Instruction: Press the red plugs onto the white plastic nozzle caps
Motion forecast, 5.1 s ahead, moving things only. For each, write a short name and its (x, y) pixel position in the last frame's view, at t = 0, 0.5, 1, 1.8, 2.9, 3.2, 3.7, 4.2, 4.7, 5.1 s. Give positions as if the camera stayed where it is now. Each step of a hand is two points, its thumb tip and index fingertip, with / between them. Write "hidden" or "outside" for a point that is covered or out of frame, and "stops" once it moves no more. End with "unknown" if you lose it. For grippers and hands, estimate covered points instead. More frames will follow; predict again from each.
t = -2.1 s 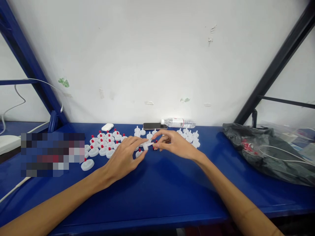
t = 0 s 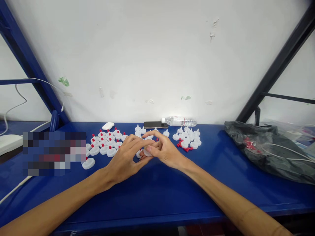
white nozzle cap: (147, 151) (148, 150) (146, 148) (148, 150) (147, 155) (140, 153) (136, 151) stops
white nozzle cap: hidden hidden hidden hidden hidden (142, 141) (142, 141) (144, 156) (140, 145) (142, 144)
small red plug: hidden hidden hidden hidden hidden hidden (156, 144) (154, 142) (148, 143) (148, 143)
left hand: (150, 153)/(154, 143) (150, 152)/(154, 142) (148, 150)/(151, 137) (150, 151)/(153, 141) (152, 158)/(150, 154) (144, 153)/(144, 153) (143, 149)/(147, 137) (148, 160)/(148, 152) (143, 147)/(145, 140) (144, 148)/(146, 139)
right hand: (143, 150)/(143, 138) (144, 149)/(144, 140) (146, 142)/(141, 141) (143, 150)/(136, 146) (158, 141)/(154, 141) (158, 143)/(156, 144) (159, 144)/(158, 148) (156, 142)/(153, 143) (149, 143)/(148, 144) (150, 143)/(149, 143)

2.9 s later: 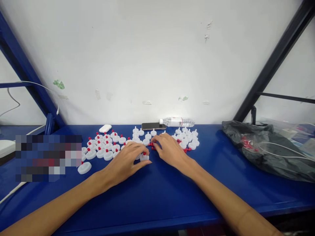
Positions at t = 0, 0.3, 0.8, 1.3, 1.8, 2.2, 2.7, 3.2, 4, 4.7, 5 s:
white nozzle cap: (144, 157) (137, 156) (133, 154) (133, 154) (133, 154) (133, 154) (133, 154) (133, 154) (133, 154) (133, 154) hidden
white nozzle cap: hidden (139, 143) (139, 143) (142, 158) (138, 147) (139, 147) (139, 146) (140, 146) (144, 150) (142, 152) (143, 157)
small red plug: hidden hidden (154, 146) (151, 144) (146, 145) (145, 145) (146, 146) hidden hidden (144, 146) hidden
left hand: (149, 160)/(148, 156) (142, 155)/(142, 156) (140, 152)/(145, 139) (146, 162)/(146, 154) (140, 149)/(142, 142) (142, 150)/(143, 141) (142, 150)/(143, 141) (144, 151)/(146, 142) (146, 154)/(150, 145) (145, 154)/(149, 145) (145, 159)/(148, 156)
right hand: (156, 143)/(152, 143) (156, 144)/(154, 145) (157, 146)/(156, 150) (154, 144)/(151, 145) (146, 145)/(145, 146) (147, 145)/(147, 145) (147, 146)/(147, 146) (144, 150)/(144, 141) (142, 155)/(136, 149) (154, 138)/(149, 137) (150, 145)/(146, 135)

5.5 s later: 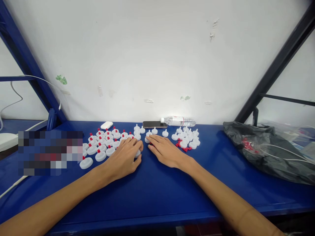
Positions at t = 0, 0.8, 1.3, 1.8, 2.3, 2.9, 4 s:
white nozzle cap: (147, 140) (141, 146) (141, 145) (142, 146) (142, 146) (143, 144) (146, 149)
small red plug: hidden hidden (156, 140) (147, 141) (146, 146) hidden hidden
left hand: (140, 154)/(141, 154) (146, 147)/(148, 141) (147, 149)/(148, 139) (147, 151)/(147, 135) (147, 151)/(148, 135) (147, 149)/(148, 134) (148, 151)/(152, 143)
right hand: (149, 146)/(145, 138) (159, 141)/(158, 141) (159, 140)/(156, 142) (147, 145)/(147, 141) (145, 147)/(145, 146) (147, 148)/(144, 136) (143, 153)/(137, 137)

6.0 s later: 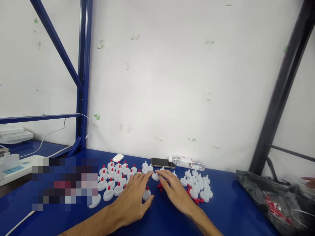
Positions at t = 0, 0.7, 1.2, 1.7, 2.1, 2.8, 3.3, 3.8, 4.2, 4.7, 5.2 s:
white nozzle cap: (155, 176) (148, 186) (149, 185) (149, 183) (150, 184) (156, 194) (159, 188) (158, 191) (157, 193) (158, 201) (158, 201)
small red plug: hidden (159, 187) (158, 180) (155, 181) (156, 182) hidden hidden hidden hidden (159, 194) (159, 194)
left hand: (150, 195)/(154, 174) (152, 187)/(159, 182) (154, 191)/(158, 177) (155, 188)/(155, 172) (157, 192)/(156, 175) (161, 204)/(163, 187) (157, 192)/(163, 183) (149, 194)/(155, 184) (147, 189)/(152, 181) (146, 189)/(151, 182) (148, 189)/(152, 178)
right hand: (159, 177)/(154, 172) (162, 190)/(161, 191) (158, 179)/(155, 177) (154, 186)/(156, 182) (157, 182)/(154, 182) (153, 202)/(144, 197) (153, 189)/(151, 182) (160, 174)/(160, 186) (154, 183)/(156, 195) (157, 184)/(154, 187) (161, 187)/(157, 188)

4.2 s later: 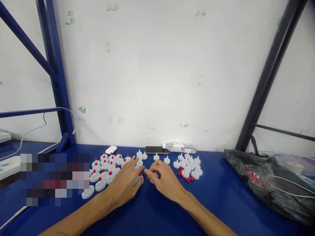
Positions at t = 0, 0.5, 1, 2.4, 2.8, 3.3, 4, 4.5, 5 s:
white nozzle cap: (148, 178) (149, 186) stops
white nozzle cap: (140, 163) (140, 163) (140, 163) (144, 173) (145, 174) (145, 172) (144, 171) (147, 169) (149, 172)
left hand: (140, 176)/(145, 168) (139, 176)/(144, 169) (141, 175)/(145, 165) (144, 173)/(150, 168) (145, 178)/(150, 167) (145, 174)/(150, 170) (145, 173)/(150, 168) (146, 171)/(151, 165) (150, 175)/(152, 167)
right hand: (147, 170)/(148, 180) (149, 170)/(147, 173) (154, 172)/(150, 173) (151, 175)/(148, 176) (156, 167)/(152, 169) (150, 168)/(149, 169) (148, 170)/(147, 170) (148, 172)/(145, 158) (146, 174)/(146, 161)

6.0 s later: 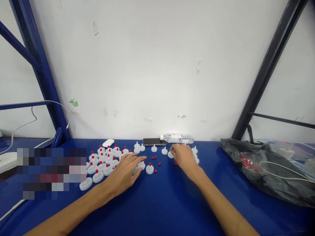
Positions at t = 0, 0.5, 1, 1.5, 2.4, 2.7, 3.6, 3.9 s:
white nozzle cap: (171, 155) (153, 155) (145, 162) (143, 160) (144, 160) (145, 164) (147, 165) (145, 169)
small red plug: (156, 171) (156, 171) (156, 171) (155, 170) (149, 158) hidden hidden hidden
left hand: (140, 167)/(146, 158) (142, 166)/(144, 163) (145, 166)/(147, 156) (142, 164)/(145, 156) (144, 164)/(147, 155) (145, 167)/(150, 156) (146, 168)/(153, 159) (145, 173)/(151, 166)
right hand: (174, 151)/(171, 153) (159, 152)/(154, 155) (153, 156)/(146, 156) (156, 170)/(155, 172) (150, 157)/(149, 155) (148, 161)/(143, 150) (146, 164)/(143, 152) (161, 146)/(157, 143)

